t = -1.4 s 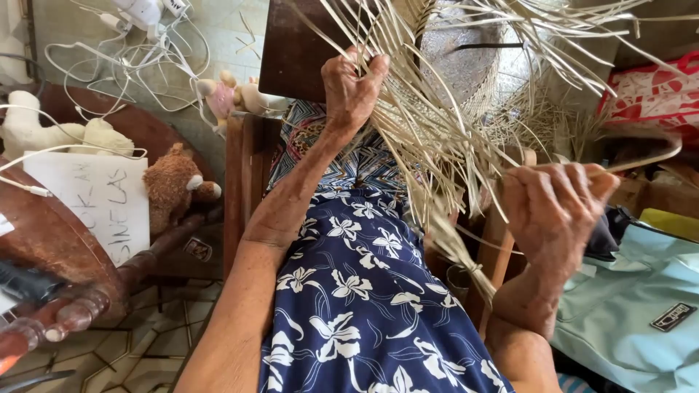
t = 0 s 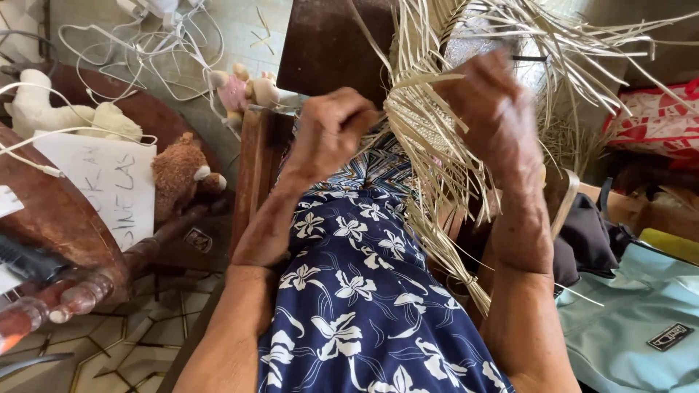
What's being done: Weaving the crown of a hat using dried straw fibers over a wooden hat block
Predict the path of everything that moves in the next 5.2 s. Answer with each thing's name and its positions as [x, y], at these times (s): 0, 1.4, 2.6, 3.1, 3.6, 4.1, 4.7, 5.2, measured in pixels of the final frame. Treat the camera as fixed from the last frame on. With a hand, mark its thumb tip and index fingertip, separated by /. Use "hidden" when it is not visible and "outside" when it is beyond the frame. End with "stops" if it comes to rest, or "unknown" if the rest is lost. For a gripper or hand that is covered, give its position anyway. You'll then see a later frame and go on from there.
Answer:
left hand: [375, 115]/[375, 125] [382, 93]/[380, 102] [382, 98]/[383, 94] [380, 94]/[381, 87] [378, 88]/[382, 99] [385, 88]/[388, 95] [388, 84]/[383, 98] [393, 86]/[394, 88]
right hand: [463, 76]/[441, 84] [413, 77]/[421, 65] [384, 92]/[393, 90] [381, 75]/[384, 78] [387, 54]/[392, 66] [389, 63]/[393, 69] [408, 95]/[409, 87] [407, 105]/[418, 107]

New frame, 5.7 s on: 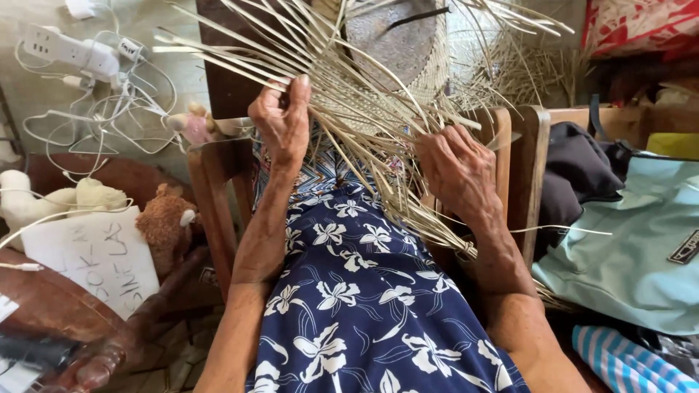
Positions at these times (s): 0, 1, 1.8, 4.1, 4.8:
partly woven straw hat: [382, 71] [358, 39] [362, 35] [371, 23] [383, 40]
left hand: [304, 79]/[308, 89] [308, 53]/[308, 48] [331, 31]/[323, 34] [314, 46]/[301, 52] [294, 91]/[293, 99]
right hand: [422, 146]/[423, 149] [325, 59]/[317, 24] [325, 92]/[341, 52] [266, 131]/[251, 130] [309, 59]/[297, 58]

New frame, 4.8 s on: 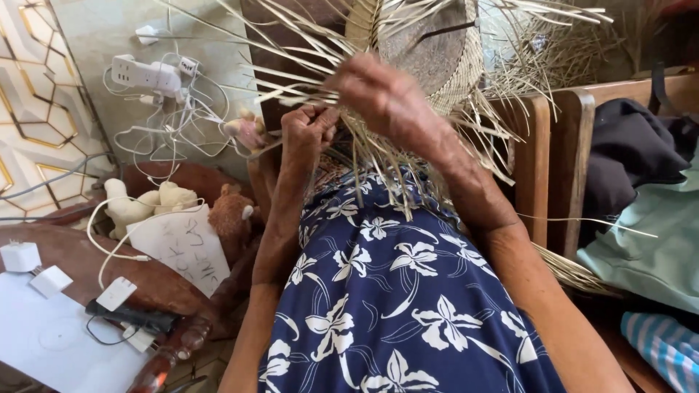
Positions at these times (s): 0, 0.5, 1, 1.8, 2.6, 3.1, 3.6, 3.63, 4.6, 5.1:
partly woven straw hat: [410, 63] [417, 72] [405, 73] [398, 80] [407, 73] [406, 68] [394, 82] [395, 82] [391, 81] [388, 82]
right hand: [347, 90]/[337, 90] [391, 88]/[393, 68] [371, 82]/[351, 74] [373, 41]/[371, 45] [328, 123]/[335, 116] [322, 123]/[331, 116] [325, 150]/[330, 134] [325, 150]/[330, 135] [350, 103]/[344, 104] [318, 92]/[323, 99]

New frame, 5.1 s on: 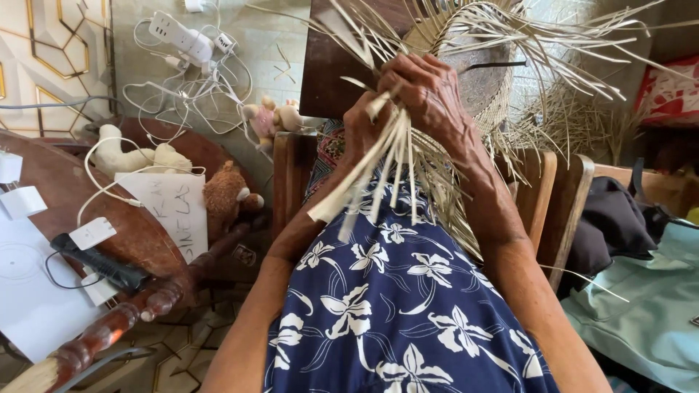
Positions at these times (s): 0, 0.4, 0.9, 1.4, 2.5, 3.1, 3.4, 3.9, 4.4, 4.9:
left hand: [390, 104]/[387, 107] [389, 98]/[389, 97] [396, 98]/[395, 104] [394, 98]/[394, 103] [393, 96]/[394, 94] [394, 95]/[400, 94] [395, 96]/[394, 101] [393, 90]/[399, 94] [397, 88]/[403, 91] [400, 86]/[399, 91]
right hand: [387, 76]/[387, 85] [406, 72]/[410, 80] [464, 99]/[449, 72] [399, 75]/[395, 78] [401, 96]/[408, 87] [396, 65]/[399, 78] [394, 79]/[398, 78] [391, 70]/[401, 67] [407, 76]/[411, 79] [400, 74]/[405, 74]

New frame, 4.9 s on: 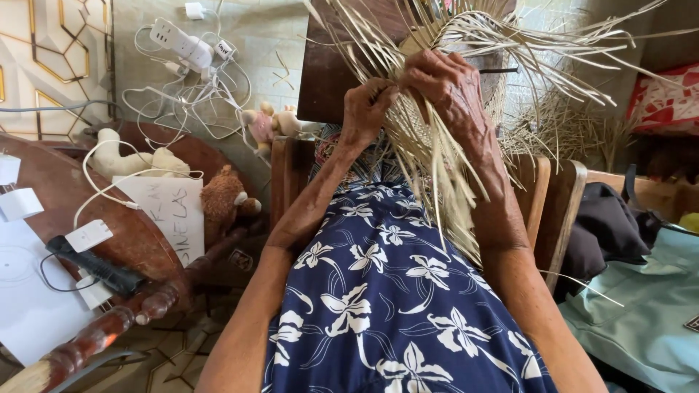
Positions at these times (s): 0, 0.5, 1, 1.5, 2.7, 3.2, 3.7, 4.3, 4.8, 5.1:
left hand: [396, 91]/[395, 97] [393, 88]/[397, 85] [362, 85]/[412, 84] [393, 87]/[392, 96] [402, 83]/[393, 98] [375, 69]/[400, 78] [380, 68]/[401, 62] [406, 70]/[408, 77] [402, 71]/[407, 78] [375, 58]/[418, 65]
right hand: [396, 79]/[401, 80] [401, 79]/[407, 76] [417, 61]/[419, 75] [401, 55]/[400, 67] [385, 65]/[402, 62] [399, 91]/[407, 82] [404, 51]/[412, 52] [408, 46]/[419, 51] [410, 79]/[419, 64] [416, 67]/[423, 61]

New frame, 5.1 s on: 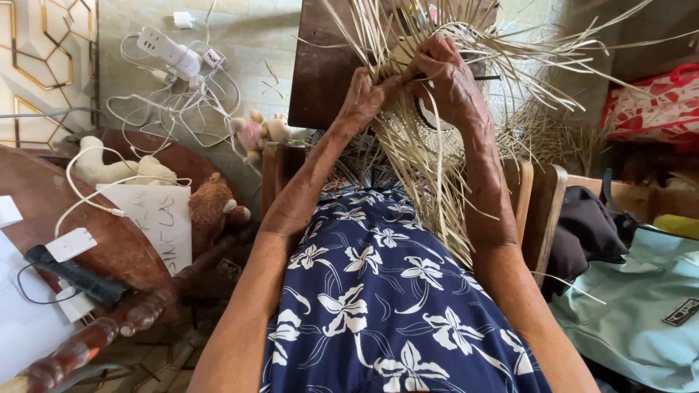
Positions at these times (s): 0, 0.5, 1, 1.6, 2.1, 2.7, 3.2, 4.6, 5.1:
left hand: [367, 69]/[409, 77] [400, 75]/[390, 92] [401, 74]/[395, 88] [392, 82]/[386, 82] [405, 80]/[378, 79] [405, 75]/[404, 81] [381, 79]/[392, 69] [409, 76]/[392, 88] [387, 75]/[391, 79]
right hand: [407, 79]/[414, 72] [403, 55]/[408, 65] [405, 56]/[415, 69] [412, 74]/[415, 77] [406, 127]/[422, 109] [405, 68]/[416, 71] [430, 70]/[428, 75] [423, 18]/[422, 22] [415, 76]/[414, 79]

